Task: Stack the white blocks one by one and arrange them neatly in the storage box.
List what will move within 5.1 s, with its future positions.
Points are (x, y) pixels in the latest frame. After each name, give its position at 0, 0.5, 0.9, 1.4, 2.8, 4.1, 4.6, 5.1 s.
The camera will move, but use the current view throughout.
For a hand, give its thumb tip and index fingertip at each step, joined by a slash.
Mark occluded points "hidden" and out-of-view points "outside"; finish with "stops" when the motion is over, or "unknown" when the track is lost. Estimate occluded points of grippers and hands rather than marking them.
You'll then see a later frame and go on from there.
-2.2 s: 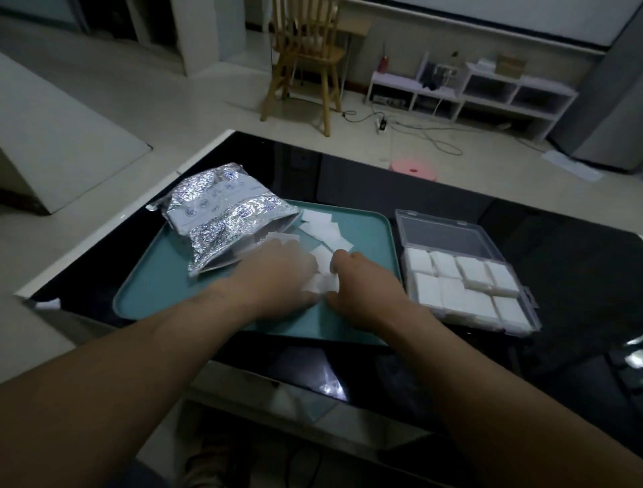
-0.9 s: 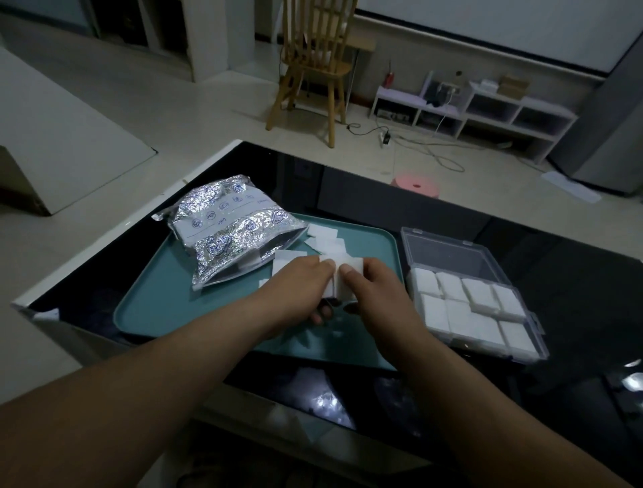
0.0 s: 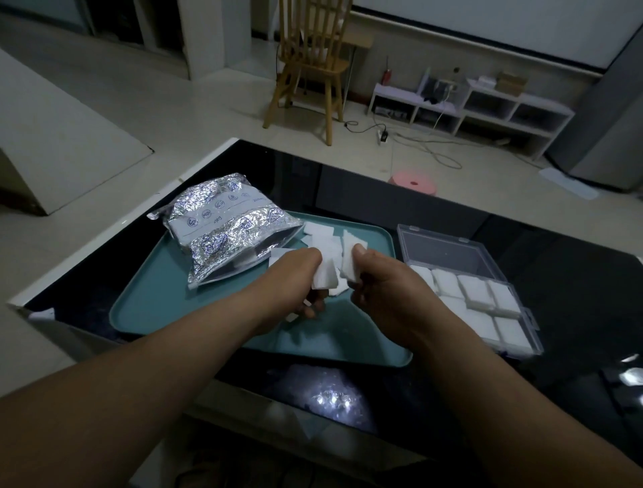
stack of white blocks: (327, 272) (335, 263) (339, 265) (339, 266) (270, 239) (319, 251) (320, 263) (314, 258)
bunch of white blocks: (320, 236) (320, 236) (320, 236) (320, 236) (320, 236) (348, 248) (346, 273) (341, 262)
left hand: (316, 259)/(329, 280) (318, 249)/(315, 266) (335, 255)/(337, 268) (339, 260)/(321, 265) (279, 221)/(279, 206) (348, 259)/(342, 244) (349, 267)/(336, 273) (334, 269)/(329, 272)
right hand: (352, 249)/(346, 259) (352, 253)/(343, 260) (345, 253)/(344, 265) (348, 255)/(341, 263) (374, 228)/(363, 232) (349, 260)/(338, 252) (347, 262)/(327, 270) (356, 248)/(337, 262)

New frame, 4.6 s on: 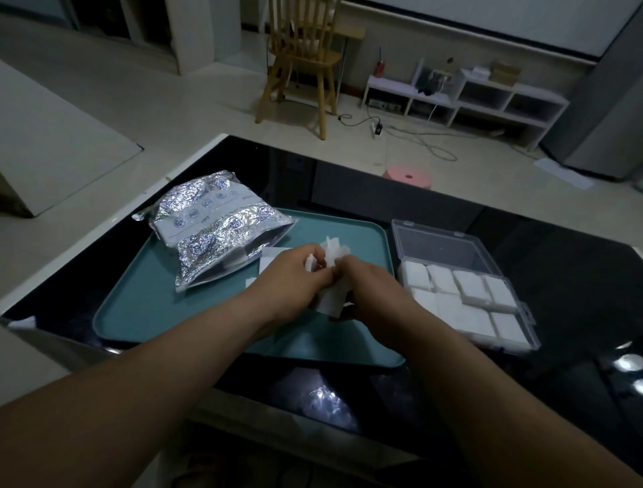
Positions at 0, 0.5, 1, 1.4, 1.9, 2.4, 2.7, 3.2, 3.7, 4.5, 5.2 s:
stack of white blocks: (311, 263) (305, 257) (303, 249) (294, 247) (300, 280) (311, 285) (266, 248) (266, 255) (321, 269) (394, 288) (402, 294)
bunch of white blocks: (334, 277) (329, 265) (360, 265) (323, 269) hidden hidden hidden hidden hidden hidden hidden
left hand: (341, 266)/(328, 272) (326, 269)/(322, 271) (331, 253)/(324, 261) (321, 233)/(311, 248) (328, 228)/(331, 244) (331, 233)/(343, 267) (286, 224)/(281, 219) (288, 232)/(287, 228) (337, 253)/(331, 249) (400, 246)/(434, 280) (400, 248)/(430, 275)
right hand: (340, 261)/(319, 270) (348, 246)/(329, 261) (356, 254)/(352, 257) (332, 263)/(319, 262) (310, 264)/(328, 249) (297, 311)/(321, 279) (348, 246)/(348, 254) (330, 284)/(336, 281) (323, 279)/(338, 273) (387, 315)/(417, 291) (391, 328)/(421, 297)

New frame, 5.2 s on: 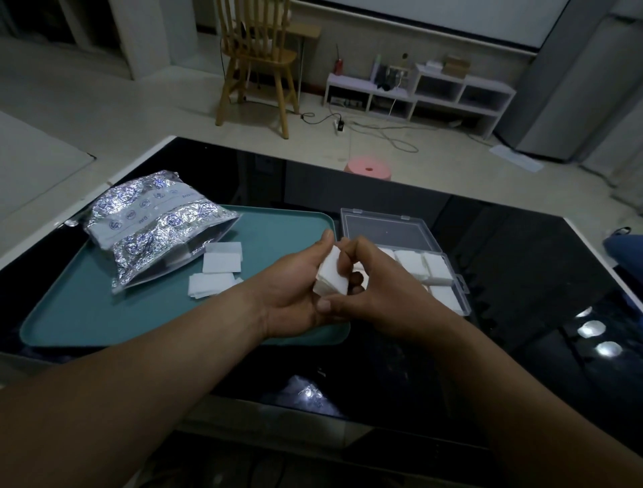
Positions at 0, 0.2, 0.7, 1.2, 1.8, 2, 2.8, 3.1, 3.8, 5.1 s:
stack of white blocks: (331, 273) (330, 280) (335, 273) (385, 258) (415, 289) stops
stack of white blocks: (210, 285) (210, 285) (210, 285) (210, 285) (210, 285) (210, 285) hidden hidden (232, 273) (194, 255)
flat white block: (222, 258) (222, 258) (222, 258) (222, 258) (222, 258) (222, 258) (222, 258) (218, 259) (264, 250) hidden
left hand: (329, 230)/(359, 254) (334, 234)/(362, 261) (323, 235)/(369, 259) (376, 248)/(387, 251) (399, 296)/(397, 289) (407, 303)/(410, 281) (228, 281)/(226, 271) (212, 287)/(203, 262) (225, 274)/(227, 271) (215, 228)/(222, 230)
right hand: (319, 305)/(347, 273) (318, 310)/(343, 277) (327, 299)/(349, 280) (379, 264)/(392, 270) (429, 287)/(433, 288) (427, 287)/(430, 292) (266, 263)/(265, 258) (222, 265)/(226, 242) (273, 252)/(278, 252) (239, 247)/(242, 246)

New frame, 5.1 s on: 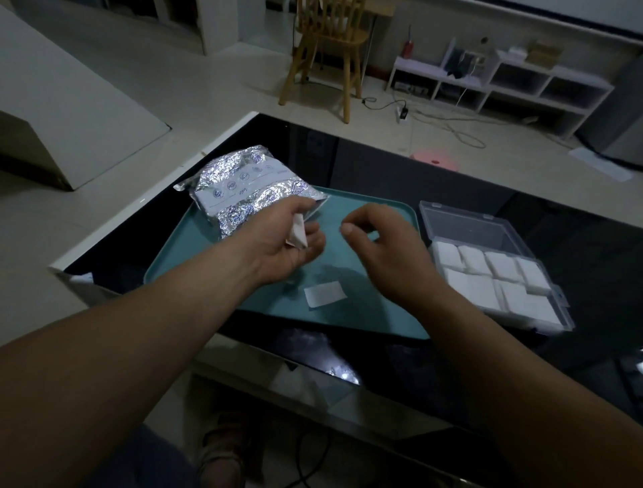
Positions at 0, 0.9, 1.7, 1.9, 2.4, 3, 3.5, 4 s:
silver foil bag: (248, 187) (248, 187) (248, 187) (248, 187) (264, 179) (268, 180) (261, 189) (261, 189)
stack of white blocks: (297, 231) (320, 239) (325, 258) (280, 236) (232, 195) (254, 208) (322, 244) (370, 251)
thin white block: (325, 294) (371, 231) (344, 252) hidden hidden hidden hidden hidden
bunch of white blocks: hidden hidden hidden hidden hidden (295, 228) (344, 258) (344, 258)
left hand: (318, 207)/(323, 210) (357, 226)/(339, 227) (354, 236)/(352, 234) (295, 239)/(294, 233) (236, 198)/(235, 196) (266, 209)/(255, 211) (327, 249)/(328, 244) (395, 213)/(389, 226)
right hand: (343, 229)/(344, 228) (358, 238)/(355, 243) (344, 251)/(358, 249) (332, 231)/(323, 230) (291, 214)/(293, 193) (304, 237)/(305, 227) (354, 291)/(369, 280) (393, 246)/(401, 240)

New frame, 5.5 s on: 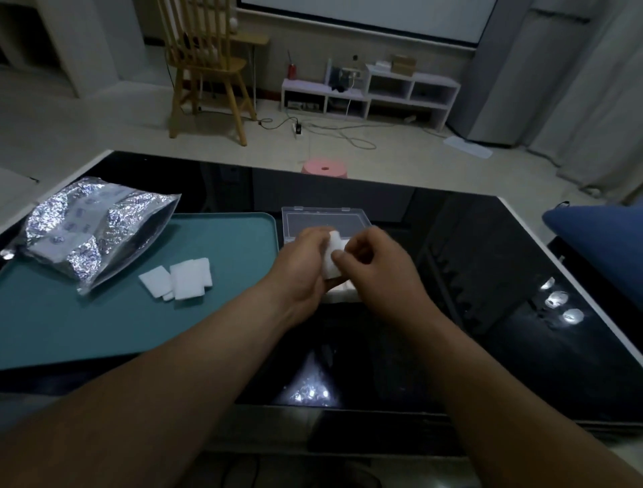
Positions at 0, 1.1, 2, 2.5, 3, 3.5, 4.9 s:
stack of white blocks: (334, 255) (377, 275) stops
bunch of white blocks: (186, 279) (186, 279) (186, 279) (192, 293) (200, 297) (192, 231) (264, 273)
flat white block: hidden hidden hidden hidden (210, 317) (210, 286) (210, 286)
left hand: (329, 239)/(341, 237) (359, 276)/(363, 269) (155, 282)/(141, 281) (174, 286)/(167, 284) (163, 273)/(164, 267) (176, 254)/(169, 251) (264, 244)/(294, 255)
right hand: (336, 253)/(347, 251) (390, 270)/(391, 266) (213, 268)/(221, 262) (187, 294)/(210, 277) (207, 292)/(213, 279) (211, 239)/(200, 245) (248, 293)/(269, 258)

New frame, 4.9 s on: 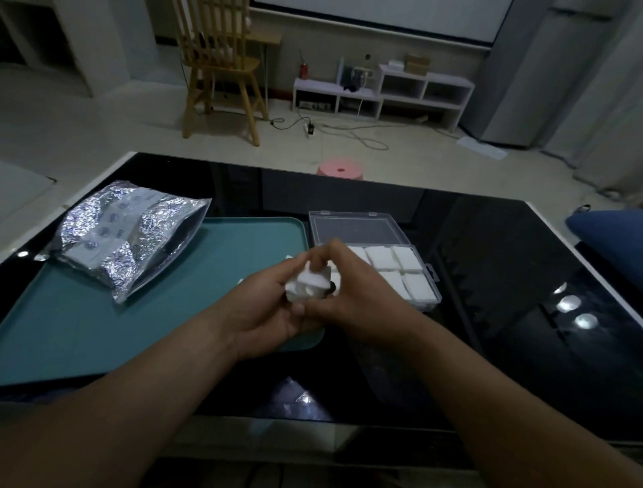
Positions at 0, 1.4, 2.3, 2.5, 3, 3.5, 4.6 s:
bunch of white blocks: (308, 284) (340, 269) (335, 272) (333, 272) (332, 270) (350, 270) (325, 264)
left hand: (308, 254)/(335, 265) (352, 259)/(358, 253) (340, 252)/(350, 250) (339, 249)/(348, 249) (341, 244)/(352, 248) (351, 249)/(357, 248) (324, 233)/(341, 239)
right hand: (294, 305)/(314, 268) (429, 279)/(429, 281) (409, 272)/(406, 267) (412, 274)/(407, 267) (398, 265)/(398, 260) (354, 276)/(359, 273) (338, 251)/(347, 254)

